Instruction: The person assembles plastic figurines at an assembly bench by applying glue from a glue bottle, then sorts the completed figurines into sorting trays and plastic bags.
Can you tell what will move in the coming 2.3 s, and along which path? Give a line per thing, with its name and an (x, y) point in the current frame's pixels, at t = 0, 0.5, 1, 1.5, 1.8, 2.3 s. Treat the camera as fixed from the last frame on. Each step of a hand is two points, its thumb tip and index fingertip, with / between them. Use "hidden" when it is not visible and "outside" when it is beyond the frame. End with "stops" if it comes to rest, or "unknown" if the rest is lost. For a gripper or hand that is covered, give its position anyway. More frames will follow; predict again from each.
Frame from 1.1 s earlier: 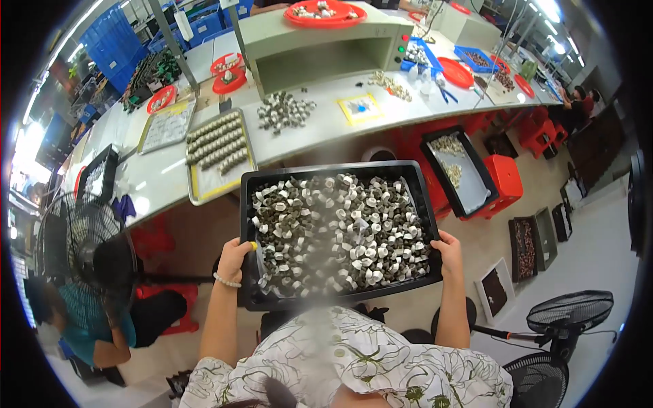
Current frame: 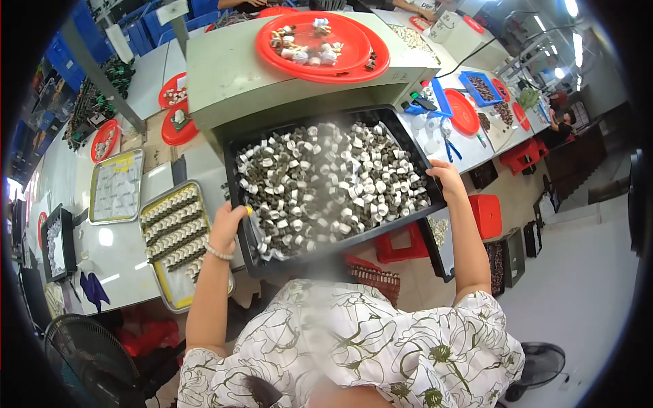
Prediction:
black tray of figurine parts: (332, 189) (320, 143) (320, 149) (308, 137) (305, 134) (300, 126)
left hand: (246, 211)/(247, 210) (239, 150)/(240, 150) (232, 144)/(227, 137) (275, 157)/(270, 144) (273, 155)/(270, 144) (305, 171)/(297, 159)
right hand: (428, 174)/(423, 165) (394, 133)/(390, 121) (390, 120)/(390, 108) (391, 109)/(390, 98) (384, 103)/(382, 98) (340, 94)/(340, 88)

